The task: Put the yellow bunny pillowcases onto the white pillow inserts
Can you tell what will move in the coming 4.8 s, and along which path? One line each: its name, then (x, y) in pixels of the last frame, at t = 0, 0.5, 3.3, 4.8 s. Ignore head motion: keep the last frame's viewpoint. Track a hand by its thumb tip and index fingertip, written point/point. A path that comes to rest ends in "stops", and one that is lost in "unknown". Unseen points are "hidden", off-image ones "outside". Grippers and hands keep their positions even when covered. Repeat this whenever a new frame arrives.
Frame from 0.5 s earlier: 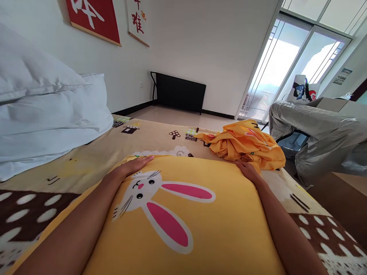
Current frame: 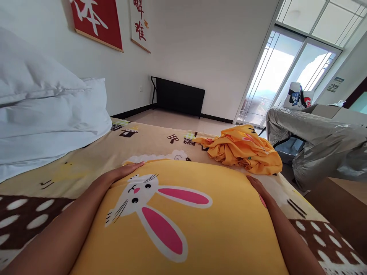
pillow in yellow bunny pillowcase: (183, 218) (189, 216) (204, 224) outside
left hand: (147, 159)/(143, 172) (152, 152)/(154, 151) unknown

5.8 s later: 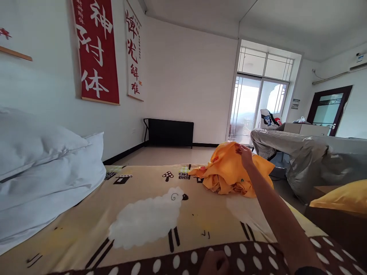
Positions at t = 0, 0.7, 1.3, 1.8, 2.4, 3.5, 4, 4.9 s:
empty yellow bunny pillowcase: (228, 165) (221, 240) (211, 232) (199, 241) (191, 236) (165, 243) (160, 240) (165, 260)
left hand: (232, 261)/outside (195, 246)/(206, 229) (186, 215)/(183, 224) (153, 210)/(152, 211) outside/(219, 245) unknown
right hand: (238, 144)/(234, 144) (205, 242)/(199, 240) (231, 224)/(227, 217) (226, 247)/(221, 239) (214, 256)/(213, 257) (228, 232)/(223, 231) (247, 219)/(244, 223) (223, 247)/(222, 249)

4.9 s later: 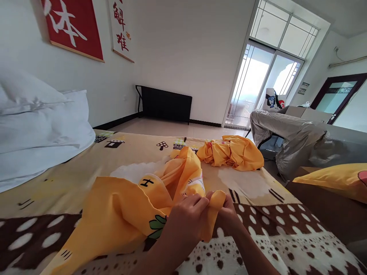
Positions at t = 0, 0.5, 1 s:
empty yellow bunny pillowcase: (143, 210) (150, 210) (162, 214)
left hand: (206, 206)/(208, 214) (205, 218)/(203, 228) (114, 179)/(120, 168)
right hand: (209, 206)/(208, 207) (204, 200)/(200, 197) (206, 204)/(202, 207)

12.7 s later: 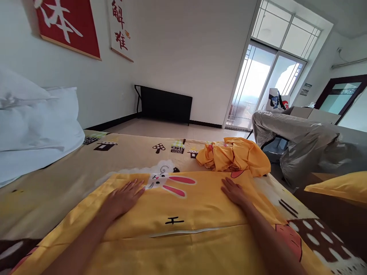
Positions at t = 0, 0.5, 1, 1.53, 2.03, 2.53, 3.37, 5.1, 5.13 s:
empty yellow bunny pillowcase: (181, 233) (178, 236) (179, 234) (178, 231) (180, 233) (182, 227) (176, 239) (174, 251) (173, 252)
left hand: (142, 191)/(142, 182) (138, 187)/(136, 178) (139, 188)/(136, 178) (139, 187)/(136, 178) (109, 199)/(112, 193) (184, 195)/(188, 188) (124, 184)/(122, 177) (47, 259)/(68, 229) (56, 256)/(77, 227)
right hand: (223, 188)/(223, 181) (242, 177)/(243, 172) (226, 177)/(229, 175) (203, 181)/(204, 176) (227, 196)/(225, 188) (194, 193)/(189, 187) (243, 176)/(245, 172) (277, 232)/(272, 214) (273, 236)/(266, 216)

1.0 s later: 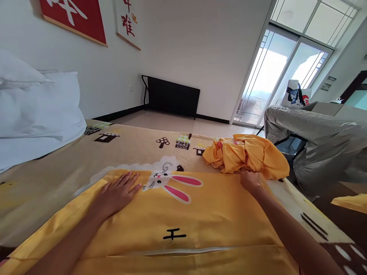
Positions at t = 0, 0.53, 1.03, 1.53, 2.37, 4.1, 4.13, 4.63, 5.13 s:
empty yellow bunny pillowcase: (181, 241) (179, 238) (182, 242) (184, 235) (177, 246) (173, 273) (172, 274) (176, 260) (182, 248)
left hand: (138, 186)/(136, 174) (137, 185)/(136, 174) (103, 197)/(108, 189) (189, 198)/(192, 190) (122, 181)/(121, 171) outside/(47, 236) outside/(57, 236) (197, 226)/(198, 210) (204, 252)/(201, 212)
right hand: (236, 179)/(239, 177) (210, 182)/(211, 177) (239, 204)/(236, 193) (199, 197)/(194, 190) (255, 179)/(257, 174) (307, 262)/(296, 233) (302, 268)/(290, 237) outside/(185, 268) outside/(195, 260)

